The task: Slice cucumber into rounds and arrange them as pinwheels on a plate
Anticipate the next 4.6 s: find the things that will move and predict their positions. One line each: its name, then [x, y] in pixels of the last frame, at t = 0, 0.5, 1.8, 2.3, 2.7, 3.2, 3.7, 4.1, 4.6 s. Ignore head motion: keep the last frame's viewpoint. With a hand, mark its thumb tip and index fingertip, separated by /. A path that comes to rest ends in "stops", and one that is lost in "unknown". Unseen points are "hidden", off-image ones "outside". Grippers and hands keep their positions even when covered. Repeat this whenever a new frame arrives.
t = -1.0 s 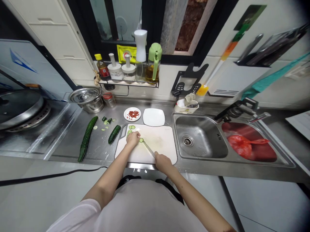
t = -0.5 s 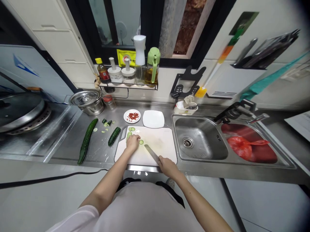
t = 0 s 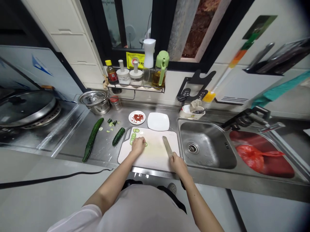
kitchen knife: [168, 148] [168, 147] [167, 147] [167, 146] [167, 146] [157, 151] stops
round cucumber slice: [145, 144] [132, 145] hidden hidden [132, 145] stops
round cucumber slice: [137, 130] [137, 130] [138, 130] [138, 130] [148, 141] stops
left hand: [143, 143]/[145, 143] [129, 144]/[130, 143] [137, 131]/[137, 129] [137, 131]/[137, 129] [146, 140]/[147, 139] stops
right hand: [172, 156]/[172, 157] [171, 155]/[171, 156] [171, 156]/[171, 156] [172, 156]/[171, 156] [172, 156]/[171, 155] [164, 160]/[162, 160] [163, 160]/[161, 160] stops

